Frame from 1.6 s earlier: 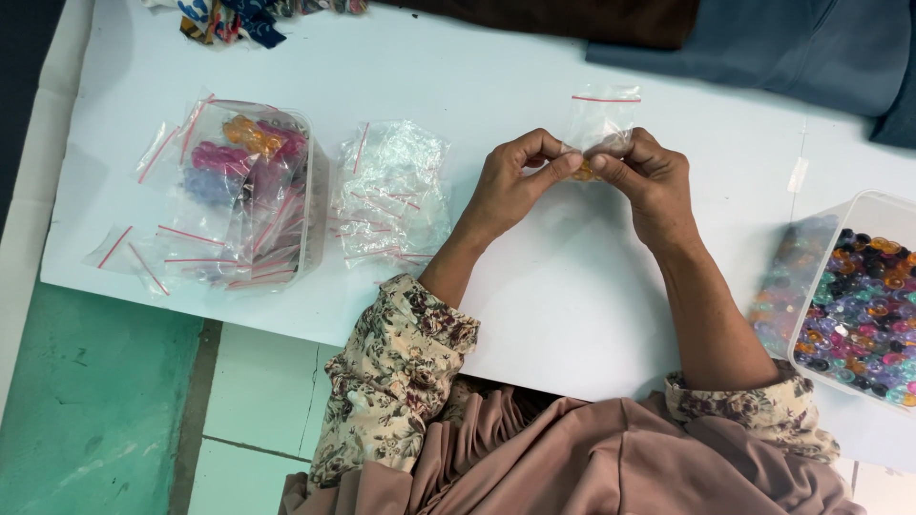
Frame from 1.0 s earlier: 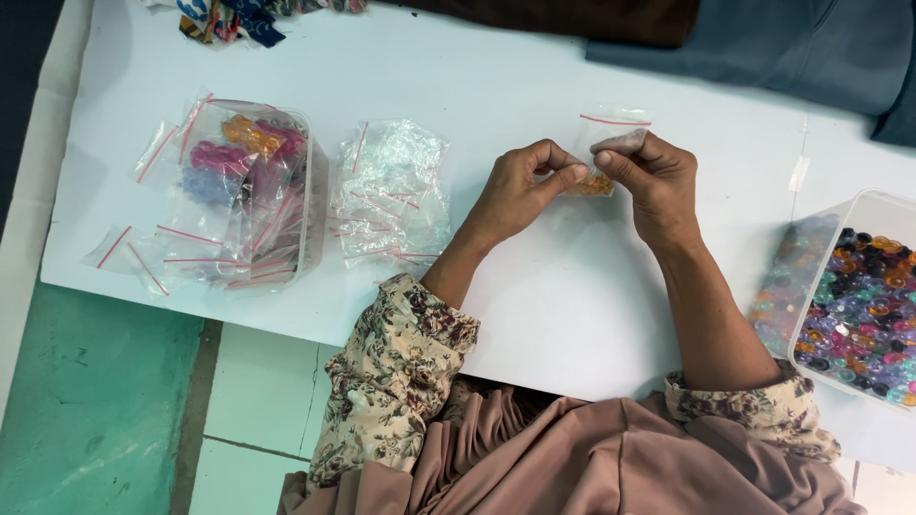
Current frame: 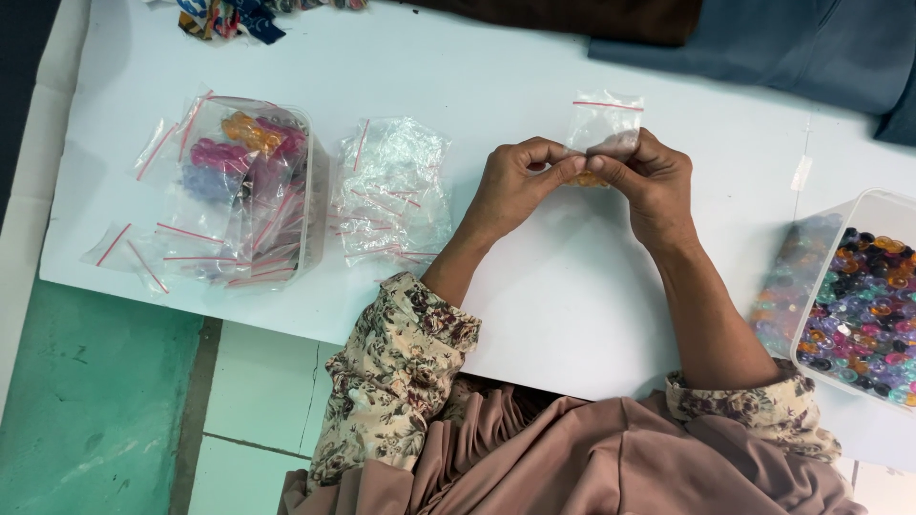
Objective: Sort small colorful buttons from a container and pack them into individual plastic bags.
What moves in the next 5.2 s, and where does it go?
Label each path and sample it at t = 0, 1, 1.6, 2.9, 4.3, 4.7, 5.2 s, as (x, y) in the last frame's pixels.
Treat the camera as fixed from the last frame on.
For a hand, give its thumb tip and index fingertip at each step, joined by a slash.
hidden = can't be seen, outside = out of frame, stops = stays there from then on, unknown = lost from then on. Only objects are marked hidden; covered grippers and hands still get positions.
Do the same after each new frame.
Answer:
zip bag of orange buttons: (601, 139) (593, 151) (591, 152) (587, 160) (413, 180) (189, 145) (215, 130)
left hand: (584, 161)/(581, 170) (590, 159)/(579, 163) (584, 159)/(571, 169) (578, 159)/(573, 155) (243, 187)/(215, 174) (176, 259)/(166, 251) (166, 273)/(164, 263)
right hand: (586, 161)/(592, 156) (592, 159)/(600, 156) (585, 164)/(595, 159) (588, 164)/(597, 162) (403, 204)/(402, 205) (198, 195)/(170, 192) (328, 182)/(270, 174)

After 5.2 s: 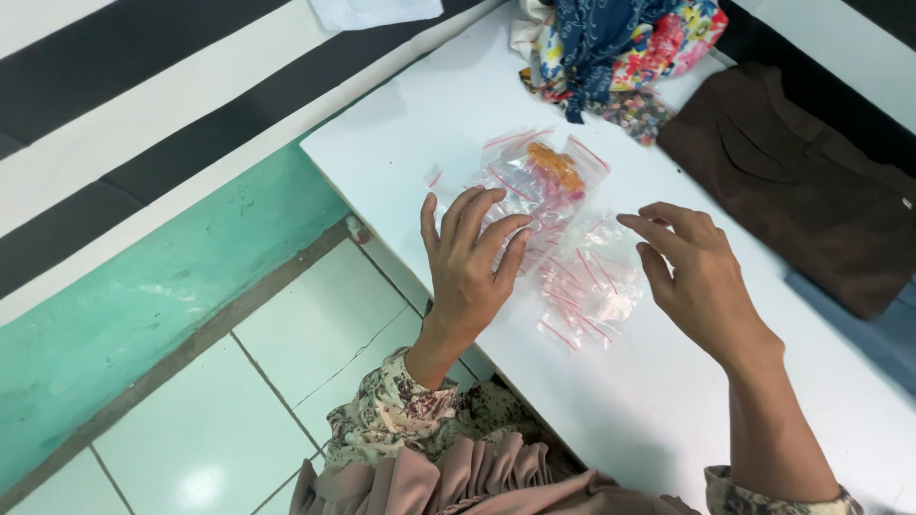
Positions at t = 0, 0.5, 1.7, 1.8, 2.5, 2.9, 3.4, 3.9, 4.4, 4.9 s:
teal button: hidden hidden hidden hidden (846, 460) (792, 428) (740, 399) stops
teal button: hidden hidden hidden hidden (864, 495) (761, 415) (752, 417) stops
left hand: (523, 230)/(524, 222) (876, 488)/(885, 485) outside outside (873, 461)/(870, 458) (780, 408)/(777, 401) outside outside outside (832, 411)/(841, 401)
right hand: (649, 249)/(623, 219) outside outside outside (879, 501)/(896, 494) (778, 434)/(789, 424) outside outside outside (889, 468)/(906, 458)

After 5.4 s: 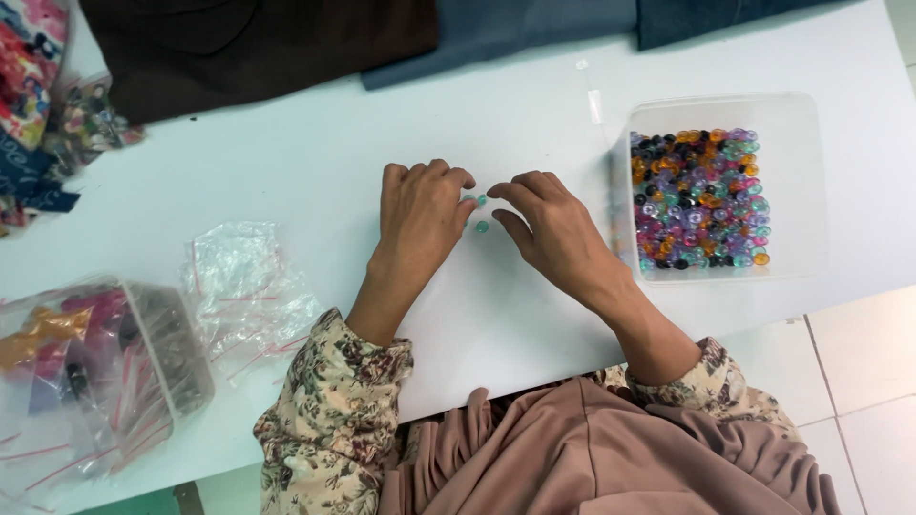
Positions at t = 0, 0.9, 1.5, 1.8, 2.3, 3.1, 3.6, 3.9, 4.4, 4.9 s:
teal button: hidden hidden hidden (480, 247) (461, 263) stops
teal button: hidden hidden (677, 189) (531, 264) (488, 258) (478, 251) stops
teal button: hidden hidden hidden hidden hidden hidden hidden hidden (662, 203) (498, 180)
left hand: (467, 203)/(466, 188) (660, 188)/(658, 208) (651, 208)/(647, 192) (473, 253)/(466, 243) (463, 275)/(457, 250) (664, 189)/(671, 204) (664, 179)/(665, 195) (660, 172)/(660, 184) (629, 157)/(634, 173) (465, 182)/(467, 173)
right hand: (503, 211)/(494, 192) (699, 205)/(701, 215) (679, 197)/(689, 183) (526, 269)/(532, 253) (498, 267)/(492, 246) (678, 224)/(692, 223) (668, 222)/(682, 219) (669, 232)/(681, 211) (672, 208)/(676, 198) (501, 191)/(500, 175)

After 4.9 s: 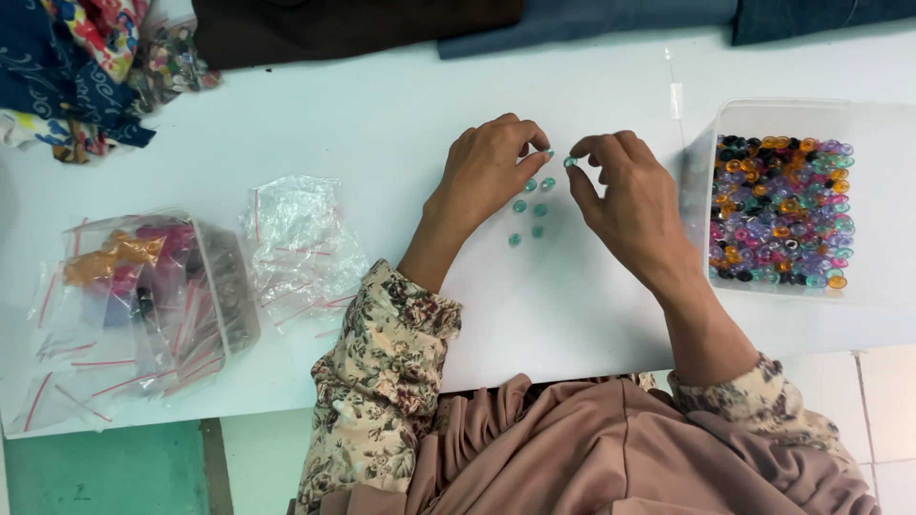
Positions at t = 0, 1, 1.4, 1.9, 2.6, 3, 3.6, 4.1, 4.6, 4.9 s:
teal button: (550, 153) (528, 162) stops
teal button: (570, 162) (544, 167) stops
teal button: hidden hidden hidden hidden (664, 203) (510, 272) (504, 276) stops
teal button: hidden hidden hidden hidden (744, 197) (547, 267) hidden hidden hidden hidden
left hand: (537, 159)/(540, 150) (746, 188)/(749, 209) (752, 185)/(748, 199) (744, 184)/(743, 197) (661, 218)/(665, 200) (511, 279)/(512, 264) (426, 275)/(420, 257) (296, 344)/(290, 337) (307, 341)/(306, 332) (299, 346)/(299, 335)
right hand: (575, 171)/(578, 155) (806, 204)/(798, 192) (782, 218)/(780, 205) (782, 213)/(783, 204) (747, 208)/(752, 187) (553, 277)/(547, 259) (473, 266)/(469, 250) (301, 299)/(288, 265) (303, 297)/(295, 275) (309, 286)/(312, 280)

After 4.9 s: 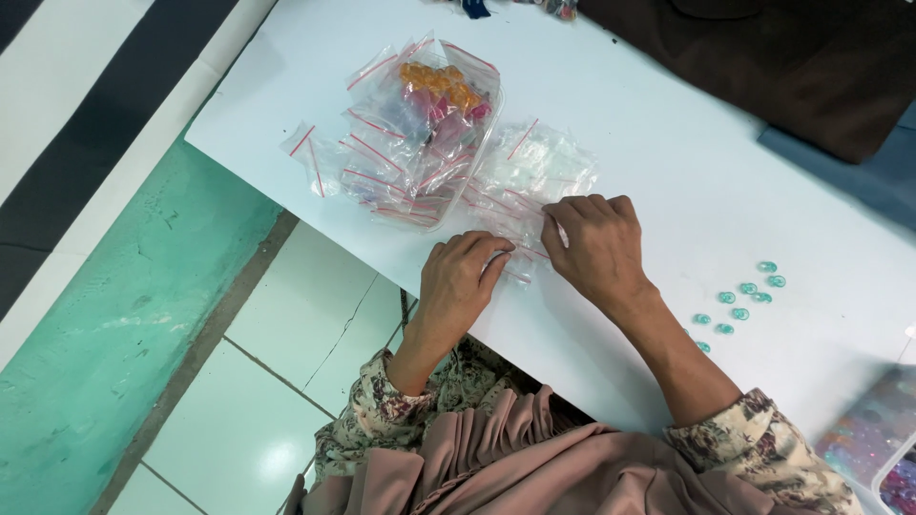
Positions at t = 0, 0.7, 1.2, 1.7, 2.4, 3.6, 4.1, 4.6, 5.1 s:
clear zip bag with red seal: (535, 217) (804, 265) (783, 257) (757, 274) (749, 258) (757, 263) (748, 243) (744, 261) (746, 277)
teal button: (747, 288) (747, 288) (747, 288) (747, 288) (747, 288) (747, 288) (745, 281) (782, 280) (748, 283)
teal button: (761, 298) (761, 298) (761, 298) (761, 298) (761, 298) (761, 298) (754, 288) (787, 284) hidden
left hand: (507, 255)/(510, 246) (778, 266)/(779, 260) (760, 270)/(756, 265) (755, 307)/(799, 246) (758, 293)/(788, 236) (759, 298)/(792, 240) (751, 280)/(787, 219) (748, 295)/(783, 235) (752, 307)/(789, 252)
right hand: (548, 217)/(550, 214) (831, 280)/(838, 257) (777, 286)/(802, 274) (772, 295)/(771, 293) (781, 274)/(793, 262) (813, 277)/(824, 263) (757, 290)/(761, 277) (790, 283)/(805, 264) (779, 285)/(800, 264)

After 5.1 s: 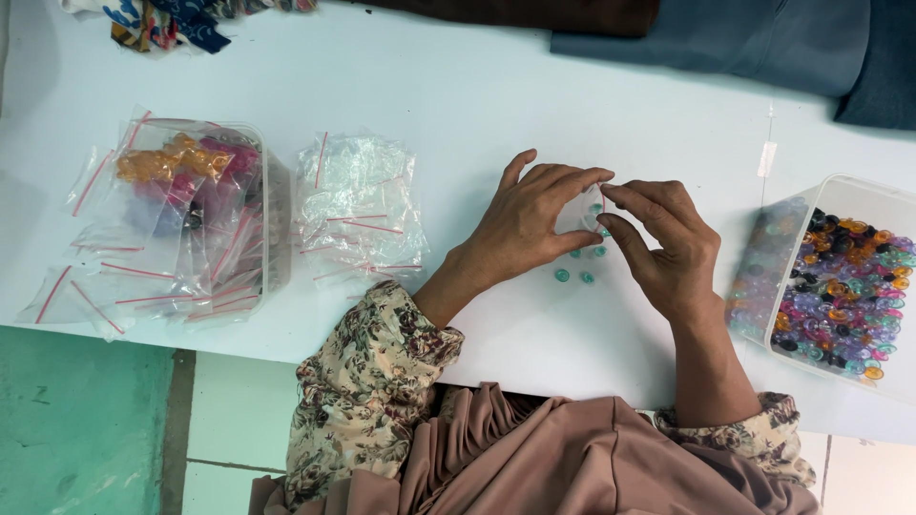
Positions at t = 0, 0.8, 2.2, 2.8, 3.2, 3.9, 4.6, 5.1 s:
clear zip bag with red seal: (581, 212) (559, 177) (555, 173) (584, 214) (585, 213) (553, 175) (590, 222) (599, 225)
teal button: (574, 253) (574, 253) (571, 253) (617, 215) hidden hidden hidden hidden
teal button: (598, 250) hidden (581, 254) (624, 218) hidden hidden hidden hidden
teal button: (561, 275) (561, 275) (561, 275) (561, 275) (561, 275) (549, 298) (621, 236) hidden
teal button: (585, 276) (585, 276) (585, 276) (585, 276) (585, 276) (556, 299) (627, 239) hidden
left hand: (599, 238)/(605, 171) (577, 210)/(578, 137) (574, 208)/(571, 138) (596, 245)/(609, 180) (599, 247)/(611, 181) (571, 210)/(569, 134) (598, 254)/(618, 193) (606, 257)/(630, 195)
right hand: (604, 213)/(607, 189) (594, 228)/(587, 210) (574, 261)/(563, 246) (614, 225)/(616, 203) (620, 221)/(623, 200) (554, 313)/(542, 302) (611, 243)/(611, 221) (655, 216)/(660, 199)

